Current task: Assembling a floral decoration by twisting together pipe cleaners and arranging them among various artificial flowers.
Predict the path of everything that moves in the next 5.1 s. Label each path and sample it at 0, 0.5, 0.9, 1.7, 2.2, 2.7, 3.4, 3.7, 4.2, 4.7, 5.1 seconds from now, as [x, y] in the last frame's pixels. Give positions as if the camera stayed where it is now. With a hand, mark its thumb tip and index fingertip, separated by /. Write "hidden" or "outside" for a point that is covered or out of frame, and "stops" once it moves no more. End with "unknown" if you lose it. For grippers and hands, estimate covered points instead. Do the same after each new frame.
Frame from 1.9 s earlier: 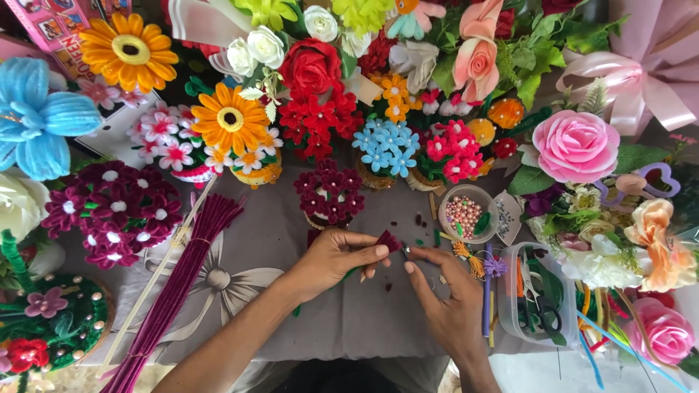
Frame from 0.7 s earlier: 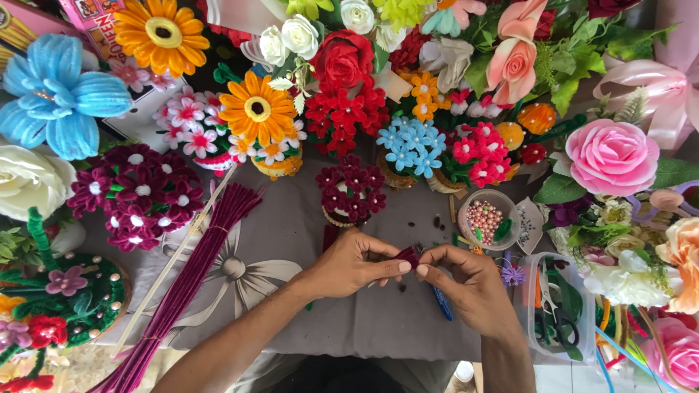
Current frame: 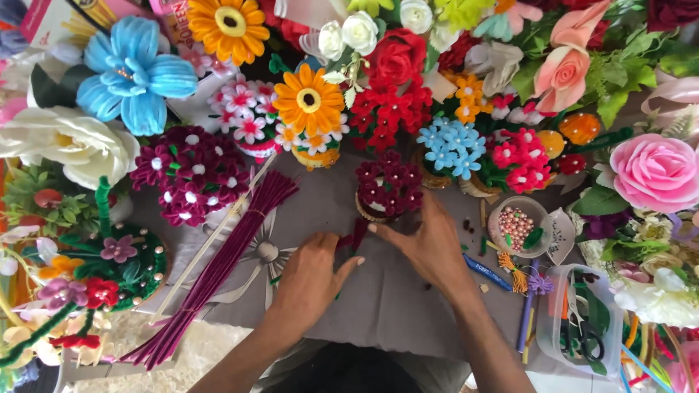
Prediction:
maroon pipe-cleaner flower with green stem: [357, 235] [337, 235] [290, 235] [443, 231] [457, 225] [455, 225] [453, 227] [451, 229] [446, 228] [452, 229] [456, 230]
maroon pipe-cleaner flower with green stem: [342, 242] [311, 227] [286, 214] [295, 219] stops
small pot of maroon flowers with pearl centers: [388, 188] [391, 190] [368, 174] stops
left hand: [360, 260]/[338, 252] [335, 249]/[324, 248] [314, 247]/[300, 229] [437, 228]/[437, 256] [448, 240]/[451, 237] [441, 235]/[451, 238] [440, 237]/[453, 240] [444, 238]/[447, 245] [441, 234]/[445, 242] [443, 239]/[444, 235] [443, 245]/[444, 235]
right hand: [373, 226]/[402, 184] [364, 218]/[394, 189] [349, 208]/[376, 179] [439, 244]/[440, 228] [467, 231]/[465, 225] [460, 230]/[466, 227] [466, 232]/[465, 233] [474, 235]/[471, 241] [467, 256]/[467, 258] [473, 246]/[490, 236] [470, 235]/[469, 228]

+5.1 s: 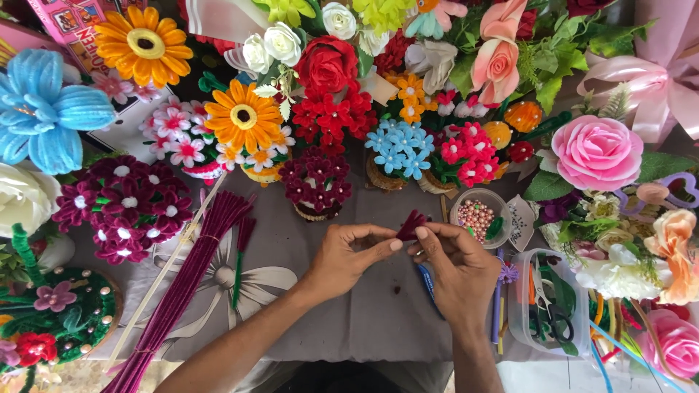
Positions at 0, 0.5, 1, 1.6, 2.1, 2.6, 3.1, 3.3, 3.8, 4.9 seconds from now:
left hand: [397, 246]/[400, 235] [397, 243]/[404, 248] [393, 241]/[402, 239] [392, 237]/[398, 235] [397, 240]/[400, 236] [398, 241]/[403, 238] [398, 242]/[403, 237] [396, 239]/[403, 237] [399, 242]/[397, 236] [391, 232]/[397, 230]
right hand: [421, 233]/[420, 226] [415, 244]/[419, 230] [408, 251]/[414, 244] [403, 253]/[411, 242] [425, 229]/[430, 226] [427, 233]/[428, 230] [428, 234]/[427, 231] [428, 235]/[428, 232] [427, 238]/[430, 236] [392, 275]/[397, 274]

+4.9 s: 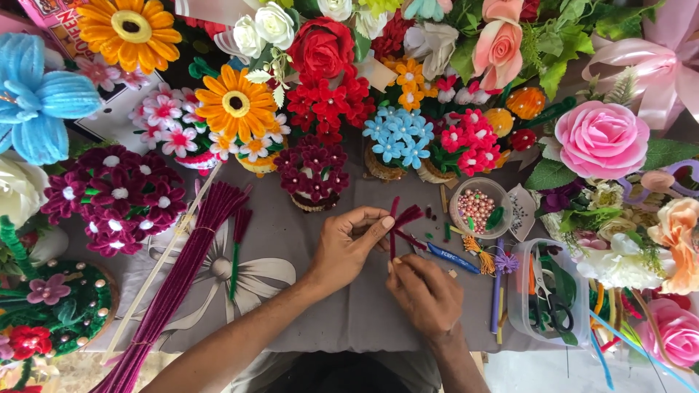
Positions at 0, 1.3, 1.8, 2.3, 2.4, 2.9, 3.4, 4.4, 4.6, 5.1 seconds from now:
left hand: [390, 223]/[395, 221] [396, 237]/[396, 223] [392, 228]/[395, 225] [391, 226]/[395, 228] [391, 227]/[397, 226] [399, 241]/[403, 229] [392, 230]/[391, 222] [399, 240]/[395, 221] [397, 241]/[397, 217] [389, 227]/[389, 226]
right hand: [390, 266]/[395, 265] [414, 236]/[416, 228] [412, 256]/[420, 252] [402, 264]/[412, 260] [414, 277]/[412, 271] [403, 243]/[405, 238] [402, 228]/[402, 233] [403, 227]/[405, 235] [403, 229]/[405, 235] [393, 242]/[396, 226]

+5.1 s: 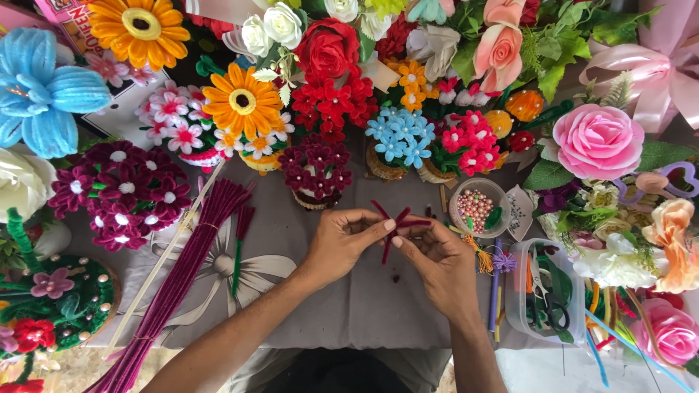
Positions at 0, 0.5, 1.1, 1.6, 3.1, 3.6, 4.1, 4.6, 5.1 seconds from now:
left hand: [390, 225]/[391, 224] [396, 224]/[395, 225] [390, 221]/[392, 225] [395, 237]/[397, 238] [388, 232]/[385, 231] [389, 231]/[387, 230] [390, 239]/[389, 233] [399, 237]/[397, 233] [389, 225]/[392, 225]
right hand: [395, 240]/[398, 224] [395, 239]/[402, 216] [403, 239]/[422, 211] [403, 224]/[403, 221] [413, 243]/[412, 235] [409, 261]/[414, 235] [412, 237]/[414, 232] [411, 234]/[417, 223] [410, 229]/[405, 220]

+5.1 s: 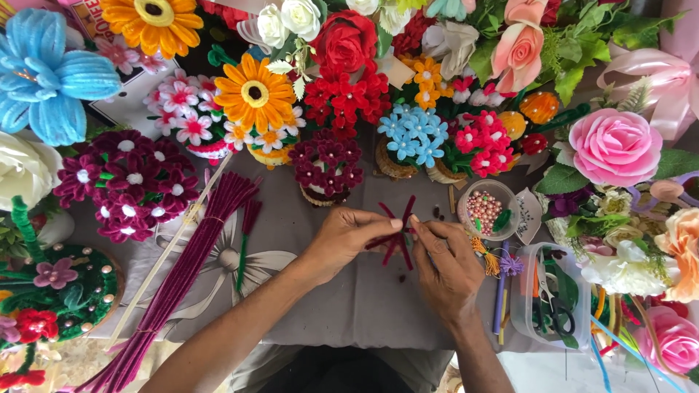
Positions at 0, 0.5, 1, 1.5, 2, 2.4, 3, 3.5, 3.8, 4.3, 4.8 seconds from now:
left hand: [399, 225]/[401, 225] [402, 228]/[401, 233] [397, 229]/[396, 228] [395, 231]/[397, 229] [396, 232]/[395, 230] [395, 233]/[396, 234] [396, 239]/[395, 237] [404, 243]/[401, 241] [394, 231]/[392, 226] [395, 235]/[394, 234] [401, 244]/[400, 243]
right hand: [420, 230]/[416, 221] [415, 238]/[417, 220] [413, 235]/[410, 229] [410, 235]/[409, 231] [408, 236]/[406, 230] [412, 231]/[412, 224] [408, 240]/[402, 241] [413, 243]/[410, 250] [407, 240]/[404, 225] [402, 243]/[403, 241] [408, 247]/[406, 257]

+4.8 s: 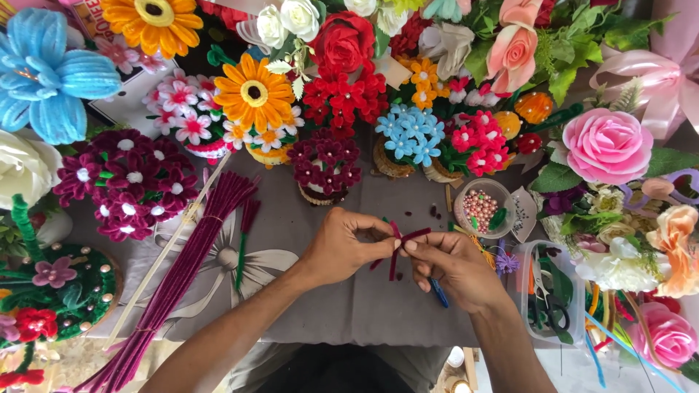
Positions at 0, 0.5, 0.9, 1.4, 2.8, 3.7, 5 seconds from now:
maroon pipe-cleaner flower with green stem: [400, 240] [401, 243] [400, 245] [404, 223] [398, 227] stops
left hand: [398, 243]/[397, 241] [400, 242]/[398, 241] [400, 246]/[399, 240] [402, 229]/[400, 219] [399, 227]/[403, 224] [400, 230]/[402, 228] [395, 234]/[394, 227]
right hand: [406, 246]/[404, 255] [413, 252]/[407, 258] [420, 243]/[415, 237] [427, 226]/[429, 224] [409, 232]/[422, 228] [413, 236]/[424, 230] [412, 237]/[409, 235]

